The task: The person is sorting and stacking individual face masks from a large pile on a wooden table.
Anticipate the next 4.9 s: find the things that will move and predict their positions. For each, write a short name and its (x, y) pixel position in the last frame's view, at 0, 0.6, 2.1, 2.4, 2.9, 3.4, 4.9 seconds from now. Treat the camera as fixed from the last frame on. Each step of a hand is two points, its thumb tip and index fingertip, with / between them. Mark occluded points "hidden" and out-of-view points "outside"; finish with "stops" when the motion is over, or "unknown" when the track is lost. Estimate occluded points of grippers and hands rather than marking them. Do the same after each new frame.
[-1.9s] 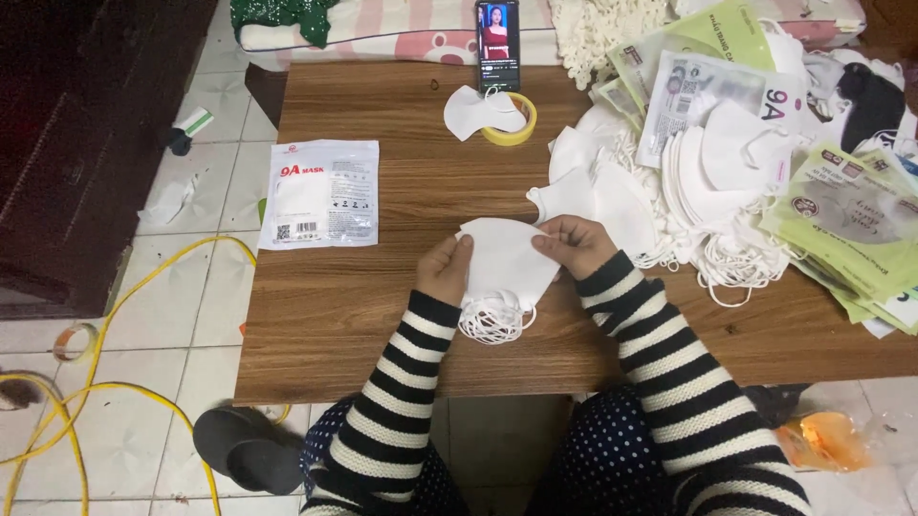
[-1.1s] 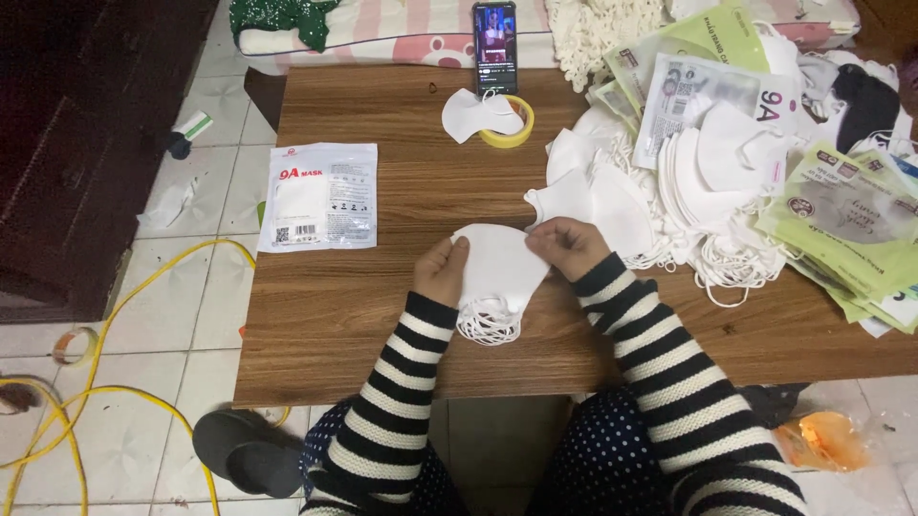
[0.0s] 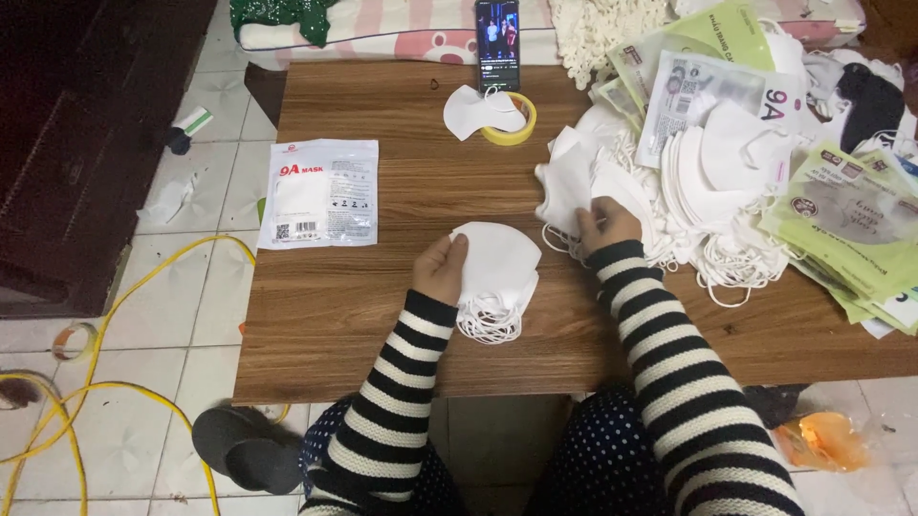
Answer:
white folded face mask: (568, 186) (514, 253) (504, 264) (504, 263) (501, 263) (498, 261) hidden
white folded face mask: hidden (612, 207) (599, 207) (596, 205) (594, 209) (577, 211) (512, 276)
right hand: (580, 211)/(592, 210) (544, 245)/(540, 249) (627, 225)/(626, 190) (607, 221)/(617, 190) (616, 201)/(622, 191) (595, 198)/(605, 186) (519, 242)/(517, 233)

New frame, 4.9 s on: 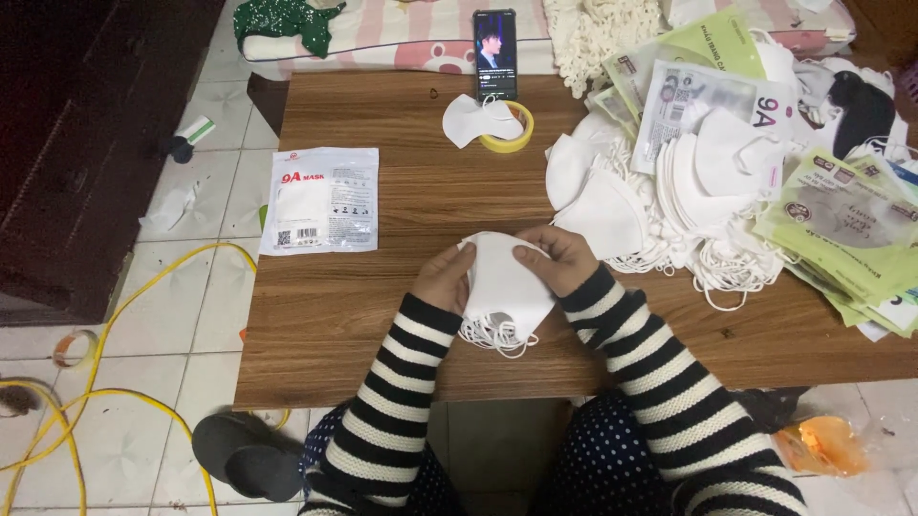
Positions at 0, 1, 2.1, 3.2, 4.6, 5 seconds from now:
stack of white face masks: (498, 290) (475, 276) (495, 280) (493, 283) (492, 296) (494, 288)
white folded face mask: (508, 281) (501, 263) (499, 267) (497, 272) hidden hidden
white folded face mask: (604, 215) (604, 215) (604, 215) (596, 210) (508, 282) (502, 277)
left hand: (477, 244)/(486, 239) (421, 234)/(424, 227) (470, 254)/(476, 227) (477, 255)/(481, 246) (491, 257)/(485, 254) (475, 255)/(478, 255)
right hand: (515, 248)/(513, 239) (524, 249)/(525, 228) (509, 255)/(515, 248) (602, 239)/(635, 202) (510, 255)/(515, 248) (578, 229)/(578, 216)

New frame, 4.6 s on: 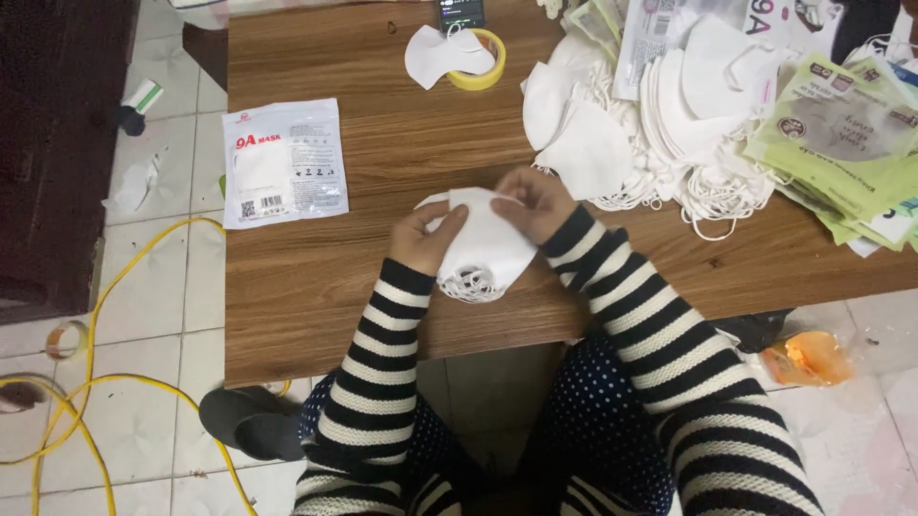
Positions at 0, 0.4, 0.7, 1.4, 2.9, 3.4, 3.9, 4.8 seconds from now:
white folded face mask: (587, 152) (587, 152) (581, 148) (563, 150) (481, 222) (476, 224) stops
left hand: (469, 207)/(462, 204) (452, 206)/(455, 206) (453, 206)/(455, 204) (445, 203)/(451, 204) stops
right hand: (488, 204)/(493, 195) (560, 168)/(560, 153) (600, 173)/(624, 133) (589, 140)/(593, 138) (593, 181)/(614, 127) (593, 156)/(601, 141) (593, 176)/(608, 141) (593, 155)/(606, 149)

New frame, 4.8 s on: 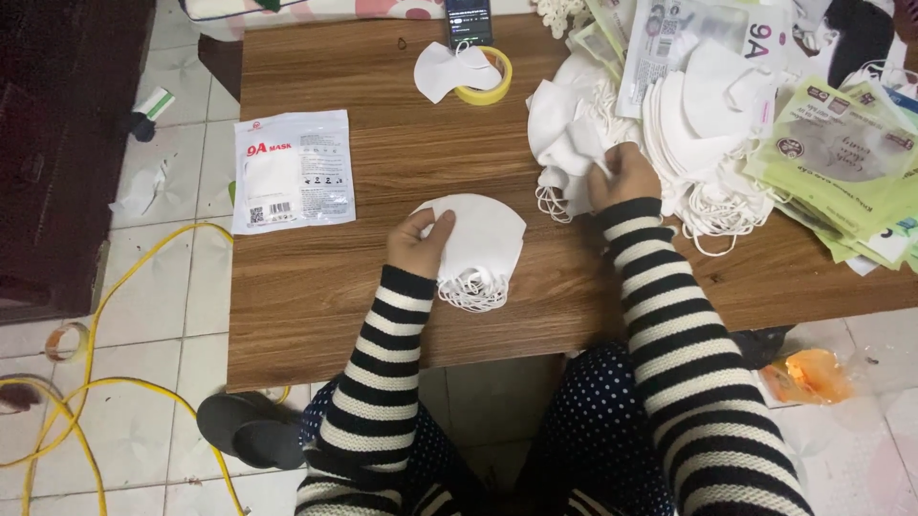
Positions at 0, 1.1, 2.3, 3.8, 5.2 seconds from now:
white folded face mask: (574, 159) (482, 239) (482, 237) hidden hidden
white folded face mask: hidden (592, 155) (570, 172) (484, 240) (485, 239)
right hand: (595, 169)/(607, 164) (521, 199)/(530, 184) (610, 181)/(599, 172) (509, 197)/(511, 199) (601, 195)/(597, 157)

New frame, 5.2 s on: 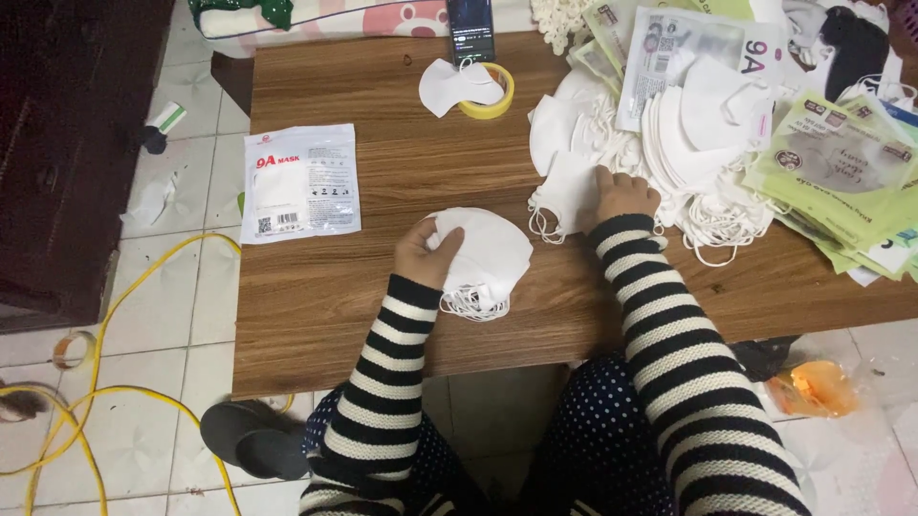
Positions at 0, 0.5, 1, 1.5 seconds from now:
white folded face mask: (568, 186) (564, 193) (569, 174) (497, 243)
left hand: (464, 229)/(463, 227) (465, 230)/(463, 227) (453, 230)/(437, 189) (463, 218)/(466, 219)
right hand: (602, 206)/(598, 169) (583, 192)/(591, 180) (594, 162)/(596, 160) (515, 220)/(517, 214)

